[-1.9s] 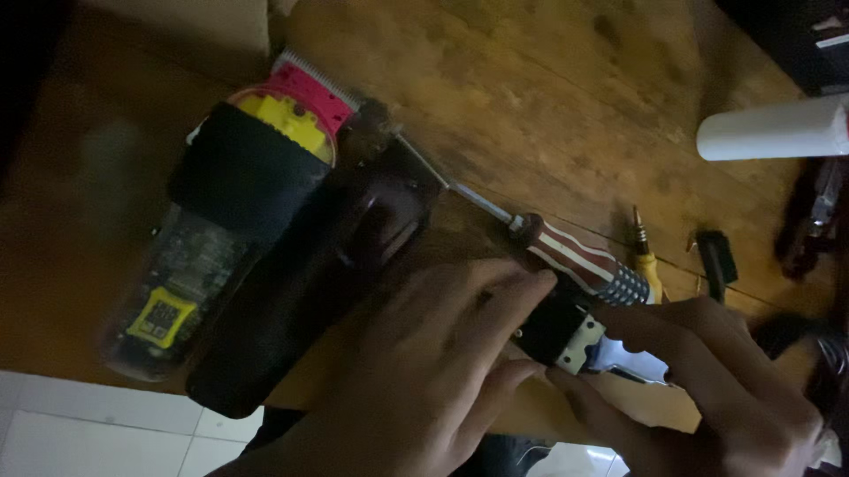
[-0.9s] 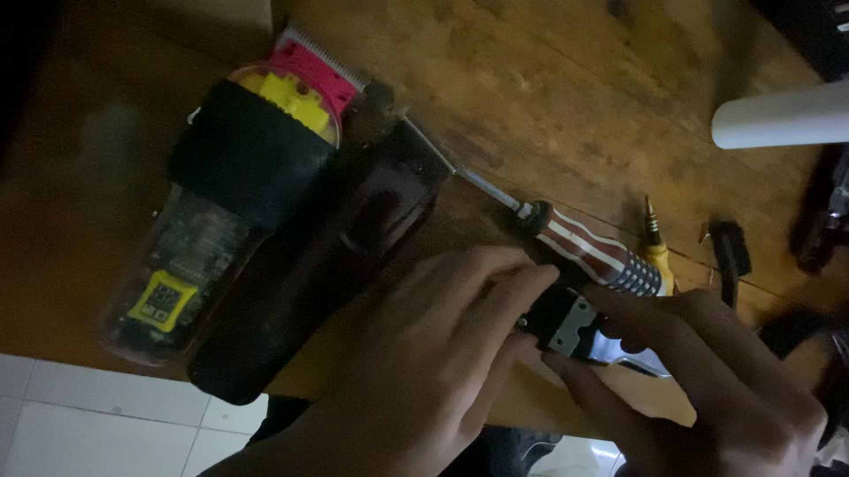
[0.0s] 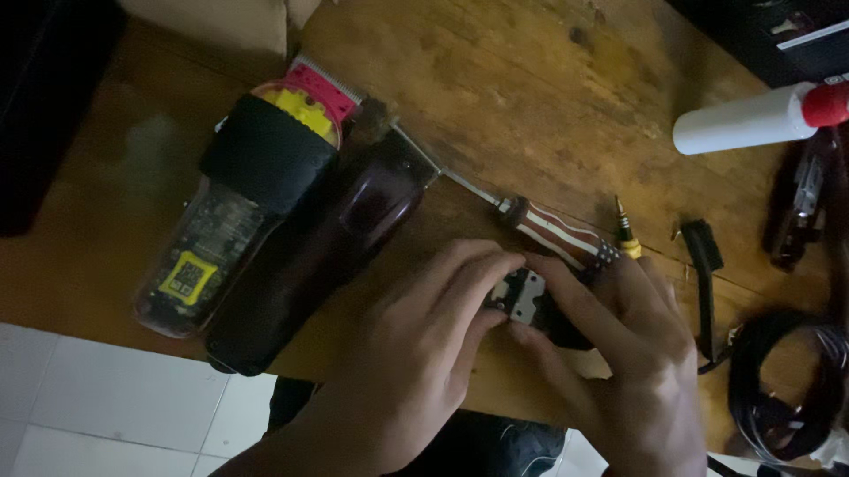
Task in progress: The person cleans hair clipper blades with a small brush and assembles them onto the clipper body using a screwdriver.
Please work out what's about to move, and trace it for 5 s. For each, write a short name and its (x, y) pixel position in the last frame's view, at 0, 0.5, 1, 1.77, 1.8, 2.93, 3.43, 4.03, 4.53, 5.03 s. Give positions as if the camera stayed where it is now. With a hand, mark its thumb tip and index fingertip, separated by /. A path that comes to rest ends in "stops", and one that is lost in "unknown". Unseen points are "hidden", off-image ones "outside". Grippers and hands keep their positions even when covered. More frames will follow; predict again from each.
black corded hair clipper: (568, 318) (569, 316) (587, 315) (541, 325) (536, 326) (582, 331) (597, 321) stops
small black cleaning brush: (703, 281) (703, 281) (703, 281) (703, 281) (703, 281) (703, 281) (703, 281) (703, 281) (697, 291) (635, 448)
slotted metal clipper blade: (811, 179) (811, 179) (811, 179) (811, 179) (811, 179) hidden (608, 419) (562, 386) (579, 385) (553, 395)
left hand: (498, 324)/(511, 253) (506, 325)/(521, 257) (529, 327)/(552, 257) (479, 337)/(491, 251) (476, 339)/(485, 252) (536, 358)/(544, 257) (546, 347)/(563, 251) (561, 379)/(574, 282) (550, 429)/(587, 391) (544, 475)/(557, 439)
right hand: (519, 330)/(543, 253) (526, 337)/(567, 259) (600, 357)/(652, 306) (738, 401)/(772, 365) (774, 400)/(804, 371) unknown

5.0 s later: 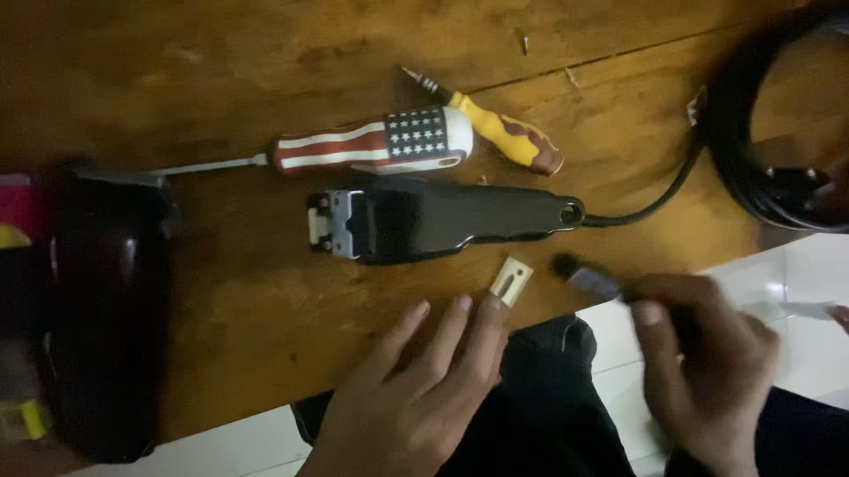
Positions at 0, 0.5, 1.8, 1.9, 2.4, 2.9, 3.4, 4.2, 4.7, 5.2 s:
small black cleaning brush: (626, 294) (564, 326) (583, 289) (592, 279) (587, 311) (602, 329) (587, 330) (630, 280) (570, 307) (612, 313)
slotted metal clipper blade: (509, 282) (521, 300) (513, 306) (499, 302) (487, 290) (492, 287) (523, 292) (536, 301) (526, 294) (526, 293)
left hand: (496, 380)/(502, 338) (505, 382)/(513, 343) (501, 382)/(518, 348) (497, 374)/(516, 340) (489, 369)/(505, 311) (492, 368)/(511, 306) (517, 374)/(520, 321) (512, 366)/(521, 335) (507, 363)/(519, 327) (512, 356)/(518, 319)
right hand: (651, 295)/(649, 298) (601, 320)/(613, 323) (595, 306)/(605, 303) (613, 293)/(618, 297) (621, 309)/(614, 314) (631, 334)/(627, 309) (606, 331)/(608, 306) (637, 317)/(645, 302) (608, 316)/(604, 289) (636, 328)/(640, 316)

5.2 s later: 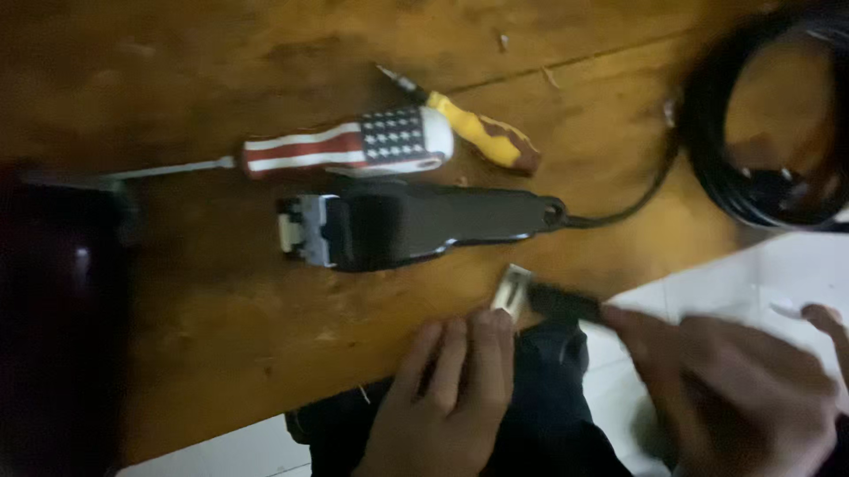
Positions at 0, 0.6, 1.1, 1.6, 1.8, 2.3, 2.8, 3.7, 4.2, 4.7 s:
small black cleaning brush: (597, 313) (601, 304) (596, 315) (564, 306) (567, 308) (597, 278) (605, 277) (564, 307) (557, 301) (611, 255)
slotted metal clipper blade: (511, 293) (522, 278) (511, 303) (507, 307) (508, 303) (510, 295) (506, 288) (506, 311) (515, 311) (493, 314)
left hand: (497, 359)/(502, 321) (537, 379)/(534, 326) (510, 381)/(523, 334) (506, 376)/(524, 337) (499, 368)/(519, 328) (502, 376)/(517, 322) (501, 376)/(515, 321) (491, 378)/(514, 329) (491, 389)/(518, 331) (498, 366)/(507, 330)
right hand: (621, 328)/(625, 315) (616, 310)/(627, 296) (618, 310)/(626, 291) (594, 305)/(598, 294) (599, 307)/(603, 297) (615, 297)/(622, 295) (606, 294)/(617, 298) (583, 308)/(596, 292) (576, 300)/(593, 290) (612, 274)/(620, 264)

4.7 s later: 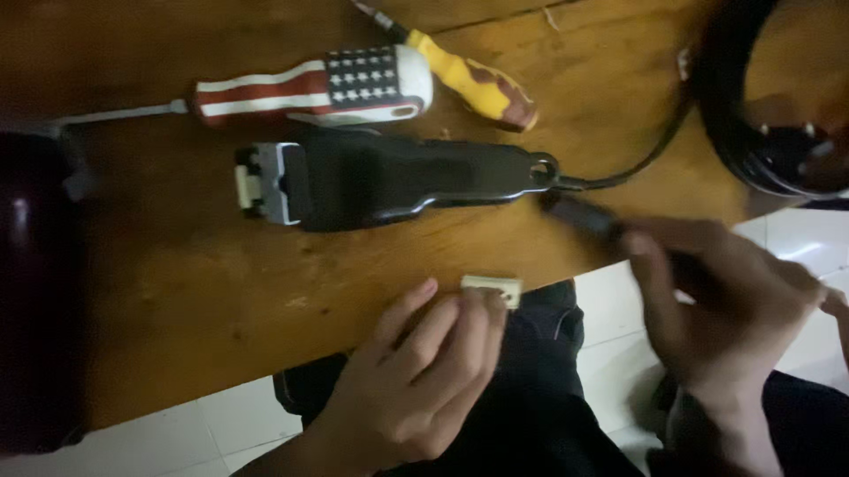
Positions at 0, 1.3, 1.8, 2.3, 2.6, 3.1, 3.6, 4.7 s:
small black cleaning brush: (618, 233) (625, 289) (602, 303) (597, 297) (599, 306) (588, 305) (591, 268) (577, 274)
slotted metal clipper blade: (491, 291) (485, 279) (478, 278) (482, 294) (494, 291) (498, 277) (496, 272) (492, 267)
left hand: (494, 345)/(505, 308) (490, 308)/(476, 260) (461, 334)/(473, 284) (478, 328)/(475, 250) (499, 330)/(486, 266) (482, 334)/(489, 303) (479, 326)/(488, 295) (482, 331)/(487, 292)
right hand: (618, 253)/(628, 243) (647, 282)/(641, 287) (620, 294)/(631, 280) (618, 297)/(636, 272) (622, 302)/(635, 281) (608, 304)/(632, 305) (606, 288)/(627, 303) (586, 292)/(605, 304)

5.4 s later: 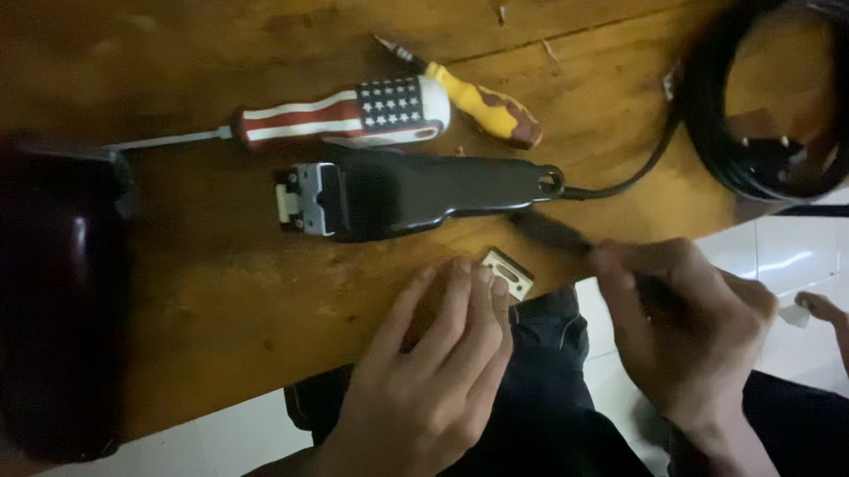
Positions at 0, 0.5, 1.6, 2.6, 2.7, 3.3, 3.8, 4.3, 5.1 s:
black corded hair clipper: (415, 191) (415, 191) (415, 191) (415, 191) (415, 191) (415, 191) (415, 191) (356, 215) (336, 260)
small black cleaning brush: (586, 248) (558, 300) (592, 262) (628, 262) (616, 255) (625, 240) (642, 83) (577, 43) (577, 43)
slotted metal clipper blade: (507, 273) (506, 272) (506, 267) (544, 229) (541, 230) (517, 279) (387, 273) (118, 261) (292, 248)
left hand: (498, 341)/(501, 302) (498, 338)/(500, 296) (503, 327)/(501, 290) (513, 328)/(517, 282) (529, 328)/(534, 266) (511, 320)/(513, 286) (424, 369)/(410, 360) outside (238, 368)/(245, 314)
right hand: (591, 275)/(602, 274) (592, 283)/(610, 291) (607, 271)/(629, 291) (644, 268)/(654, 273) (634, 263)/(646, 268) (646, 262)/(655, 268) (696, 134)/(700, 109) (330, 302)/(315, 219) (321, 300)/(311, 297)

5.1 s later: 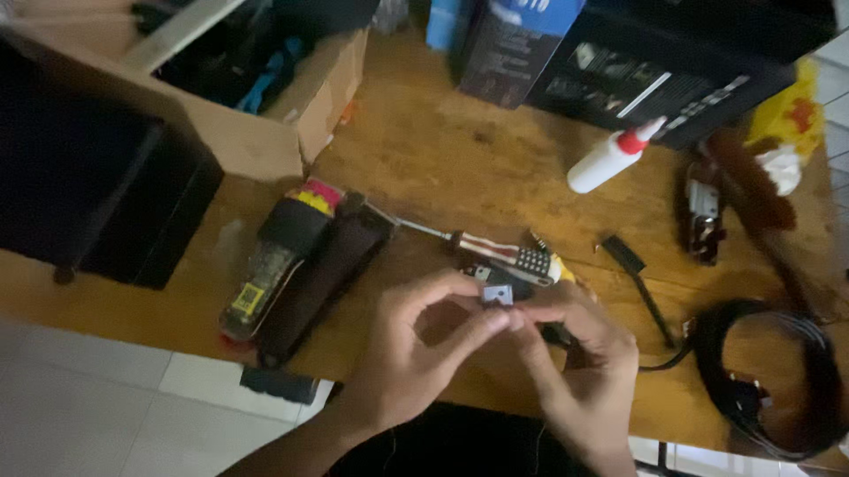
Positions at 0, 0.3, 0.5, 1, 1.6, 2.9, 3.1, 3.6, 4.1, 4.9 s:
black corded hair clipper: (533, 302) (530, 302) (531, 303) (534, 319) (539, 331) (545, 331) (536, 320) (532, 322) (527, 320) (523, 320)
slotted metal clipper blade: (496, 295) (455, 286) (461, 285) (455, 290) (468, 308) (469, 306) (469, 311) (466, 301) stops
left hand: (497, 319)/(497, 304) (452, 299)/(450, 286) (452, 291)/(444, 264) (446, 290)/(441, 269) (465, 303)/(456, 290) (464, 315)/(466, 291) (457, 308)/(464, 285) (455, 304)/(462, 283) (452, 310)/(459, 282) (462, 312)/(464, 286)
right hand: (512, 321)/(513, 315) (526, 315)/(540, 285) (514, 333)/(535, 277) (536, 349)/(544, 291) (539, 361)/(548, 304) (538, 370)/(552, 306) (514, 361)/(530, 301) (501, 349)/(513, 301) (493, 344)/(506, 296) (483, 344)/(503, 288)

